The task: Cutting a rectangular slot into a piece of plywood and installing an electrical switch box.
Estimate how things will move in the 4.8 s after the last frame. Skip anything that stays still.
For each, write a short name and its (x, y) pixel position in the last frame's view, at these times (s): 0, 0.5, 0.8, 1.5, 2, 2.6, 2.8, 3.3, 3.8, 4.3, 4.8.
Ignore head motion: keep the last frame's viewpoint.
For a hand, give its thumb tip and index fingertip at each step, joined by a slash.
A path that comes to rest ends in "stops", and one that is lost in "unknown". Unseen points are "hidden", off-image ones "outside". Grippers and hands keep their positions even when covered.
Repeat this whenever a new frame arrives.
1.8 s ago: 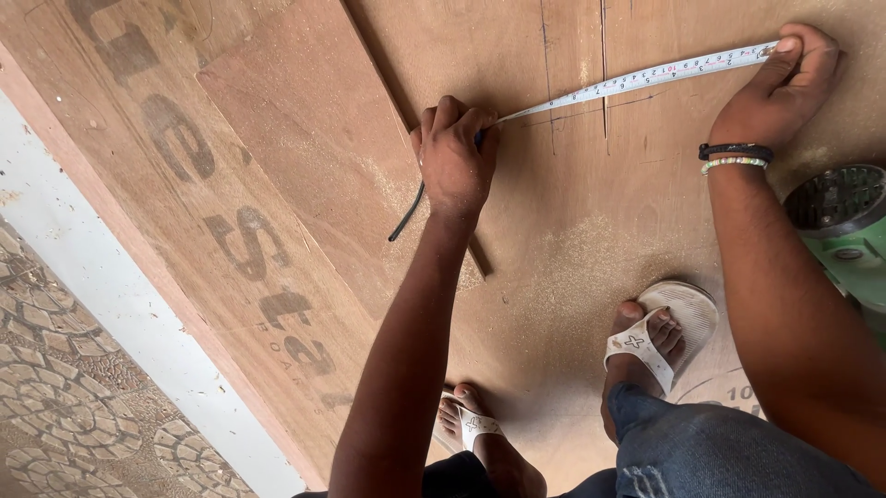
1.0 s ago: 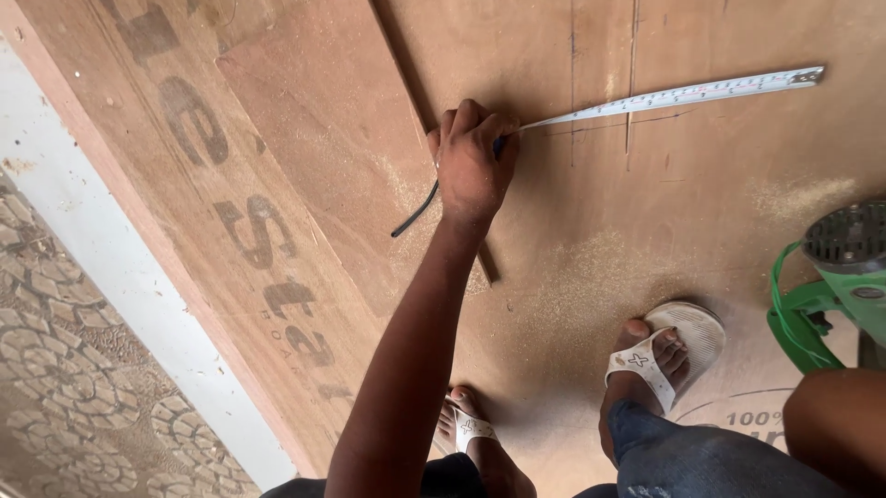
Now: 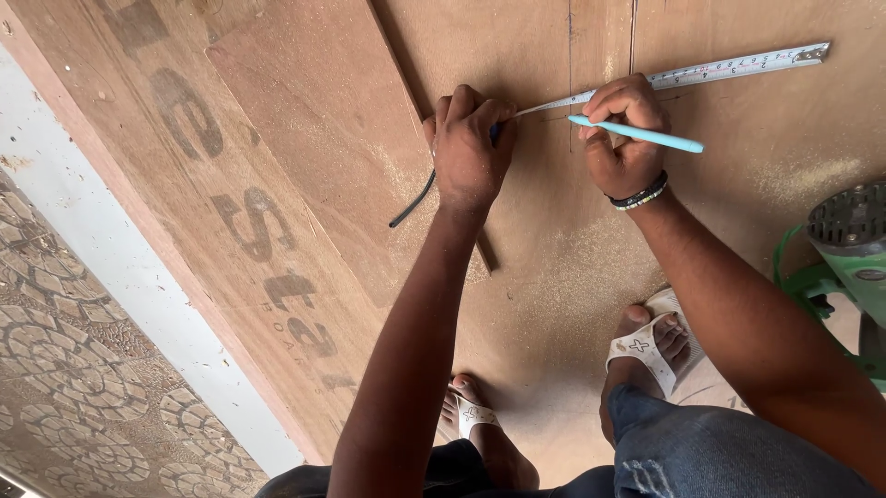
blue tape measure: (496, 133) (496, 130) (497, 130) (501, 138) (498, 79) outside outside outside stops
light blue pen: (637, 133) (617, 126) (613, 127) (610, 137) (625, 128) (628, 133) (627, 133) (629, 137) (643, 117) outside outside
left hand: (514, 122)/(511, 111) (514, 121)/(509, 111) (516, 123)/(512, 109) (517, 128)/(515, 117) (509, 69)/(512, 57) outside outside outside outside outside outside
right hand: (586, 112)/(597, 117) (578, 110)/(585, 109) (572, 112)/(585, 113) (572, 131)/(580, 129) (582, 131)/(592, 130) (589, 135)/(594, 131) (587, 135)/(593, 132) (588, 135)/(595, 135) (594, 109)/(604, 111) outside outside

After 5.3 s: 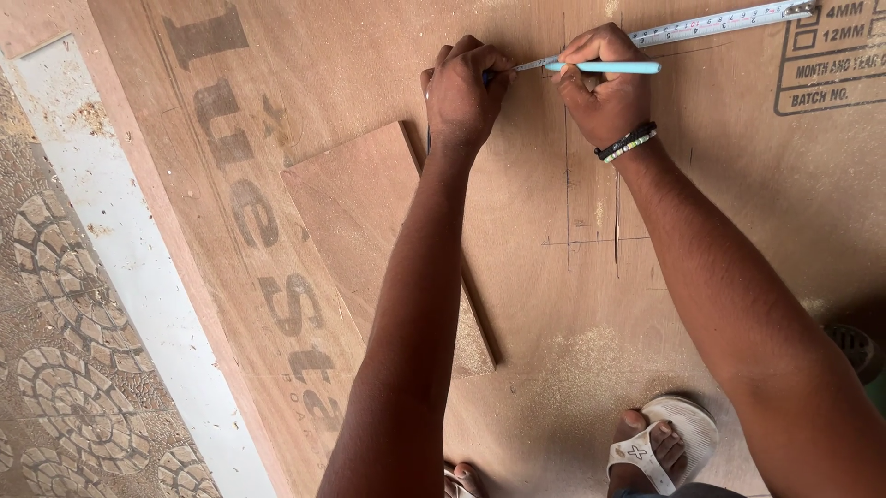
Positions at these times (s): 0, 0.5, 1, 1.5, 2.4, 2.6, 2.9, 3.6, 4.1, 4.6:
blue tape measure: (489, 77) (466, 139) (312, 373) (290, 375) stops
light blue pen: (604, 66) (609, 195) (725, 189) hidden hidden hidden hidden hidden hidden hidden
small rectangular plywood board: (382, 255) (382, 255) (382, 255) (391, 263) (458, 191) (470, 192) stops
left hand: (508, 69)/(506, 70) (465, 103)/(465, 105) (328, 351)/(287, 326) (393, 344)/(340, 285) (443, 293)/(400, 245) (444, 295)/(403, 244) (436, 294)/(404, 243) (435, 286)/(403, 242) (434, 289)/(401, 243) (404, 199)/(372, 160)
right hand: (572, 61)/(577, 68) (593, 173)/(584, 167) (645, 197)/(650, 192) (741, 388)/(760, 352) (533, 293)/(555, 256) (532, 321)/(560, 273) (530, 326)/(554, 270) (533, 322)/(553, 268) (531, 318)/(551, 273) (540, 296)/(553, 287)

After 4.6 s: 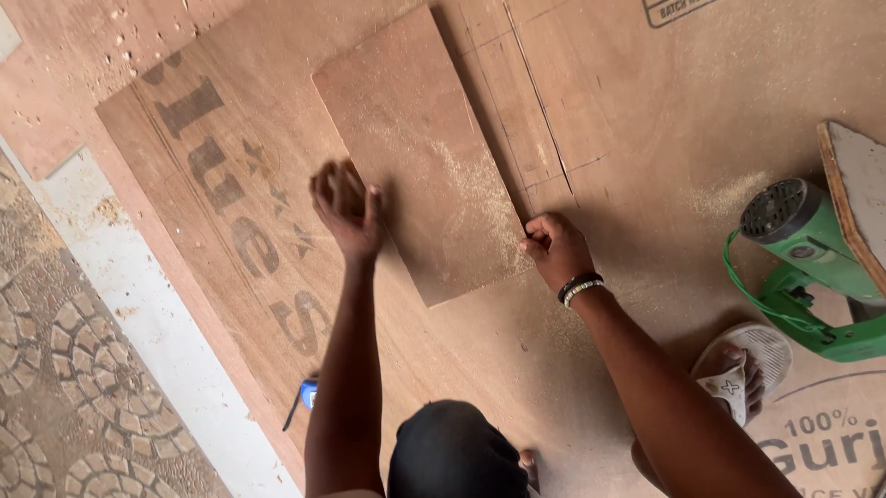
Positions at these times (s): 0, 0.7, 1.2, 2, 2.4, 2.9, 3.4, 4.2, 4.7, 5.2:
left hand: (378, 188)/(344, 164) (335, 93)/(318, 68) (333, 88)/(320, 64) (334, 90)/(324, 60) (339, 88)/(321, 56) (354, 85)/(318, 73) (405, 107)/(354, 101) (395, 124)/(336, 118) (428, 275)/(409, 265) (431, 281)/(410, 267)
right hand: (521, 243)/(530, 232) (520, 239)/(529, 230) (524, 238)/(531, 229) (528, 237)/(536, 228) (528, 236)/(534, 228) (528, 235)/(535, 227) (530, 238)/(533, 227) (518, 255)/(527, 232) (529, 264)/(534, 243) (530, 264)/(533, 244)

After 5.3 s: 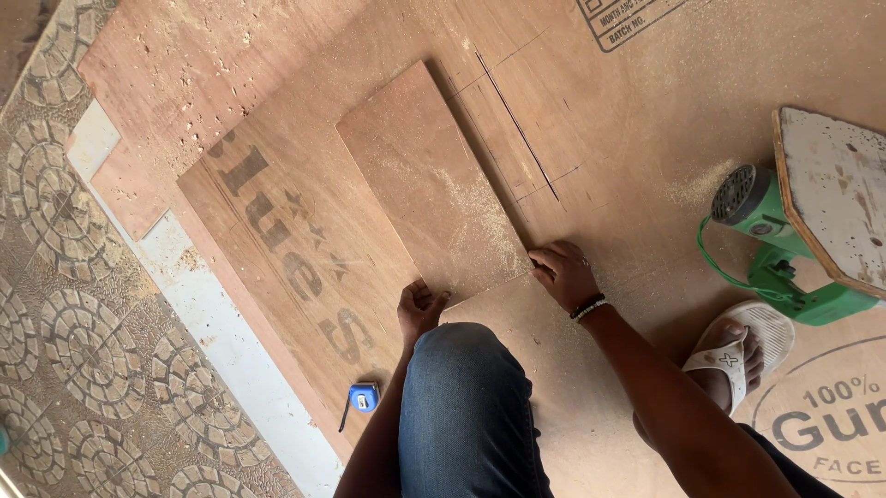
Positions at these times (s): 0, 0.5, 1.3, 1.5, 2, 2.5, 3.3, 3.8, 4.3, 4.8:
green circular saw with wooden base: (799, 228) (799, 228) (845, 213) (813, 133) (531, 120) (496, 142) (507, 146) (508, 144) (524, 143) (508, 115)
left hand: (446, 293)/(428, 282) (424, 247)/(388, 242) (387, 145)/(356, 162) (387, 151)/(356, 167) (383, 152)/(353, 164) stops
right hand: (533, 270)/(533, 252) (583, 255)/(576, 243) (885, 277)/(831, 264) outside (610, 92)/(579, 142) (564, 121)/(547, 169) (581, 142)/(562, 181) (576, 153)/(559, 185) (576, 179)/(558, 199) (555, 152)/(536, 169)

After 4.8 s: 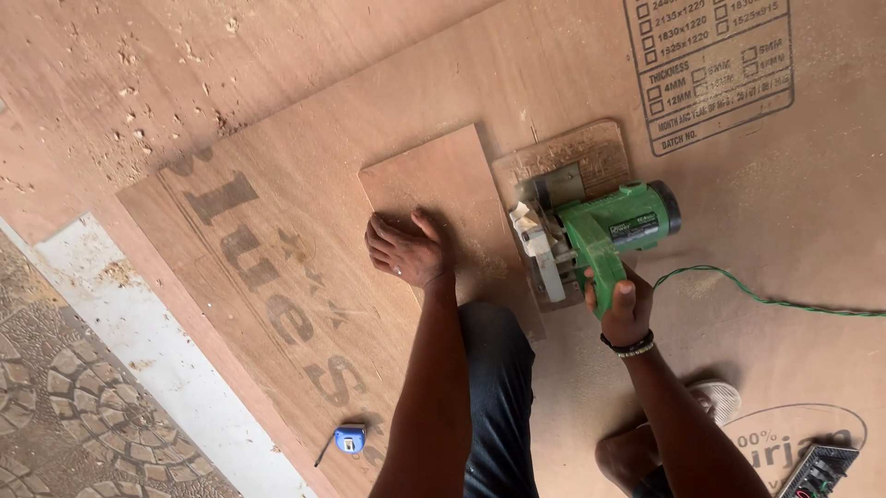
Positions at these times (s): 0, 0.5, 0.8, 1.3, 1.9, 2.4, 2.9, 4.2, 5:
small rectangular plywood board: (451, 238) (451, 238) (451, 238) (451, 238) (451, 238) (451, 238) (451, 238) (452, 221) (465, 186)
green circular saw with wooden base: (584, 228) (569, 149) (569, 165) (583, 229) (597, 270) (642, 271) (788, 286) (773, 360) (746, 298)
left hand: (415, 210)/(372, 215) (415, 210)/(372, 215) (416, 209)/(373, 214) (417, 209)/(373, 214) (415, 209)/(373, 214) (415, 204)/(371, 210) (411, 200)/(367, 203) (435, 325)/(403, 298) (397, 254)/(371, 208)
right hand: (633, 283)/(590, 271) (610, 198)/(570, 198) (612, 208)/(573, 213) (629, 279)/(590, 274) (638, 330)/(599, 317) (687, 295)/(644, 281) (808, 350)/(804, 353) (598, 390)/(598, 380) (710, 334)/(699, 327)

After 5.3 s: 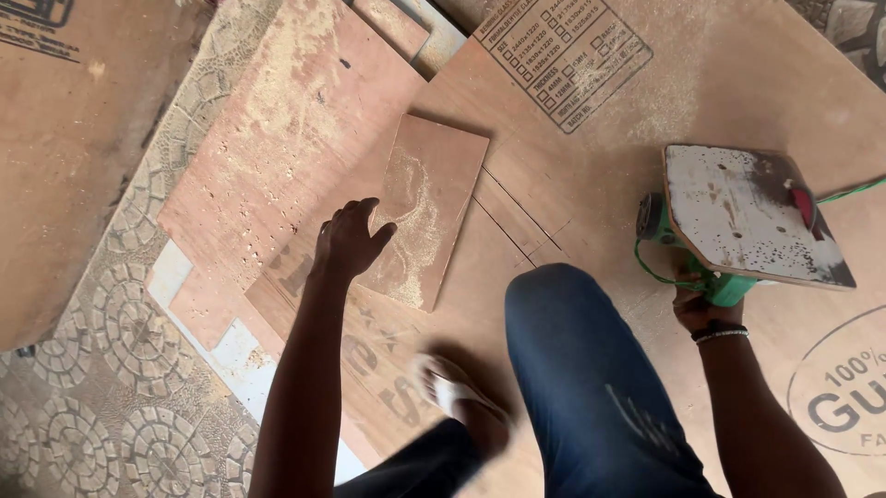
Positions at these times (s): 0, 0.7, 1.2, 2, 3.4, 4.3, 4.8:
small rectangular plywood board: (422, 212) (425, 221) (426, 209) (433, 194) stops
green circular saw with wooden base: (731, 228) (796, 251) (586, 310) (563, 277) (568, 259) stops
left hand: (393, 229)/(373, 201) (408, 194)/(407, 159) (445, 176)/(433, 139) (445, 177)/(436, 142) (447, 169)/(438, 137) stops
right hand: (728, 258)/(699, 254) (877, 307)/(866, 309) (618, 341)/(621, 328) (616, 338)/(577, 324) (604, 329)/(575, 317) (596, 330)/(572, 317) (592, 330)/(570, 317)

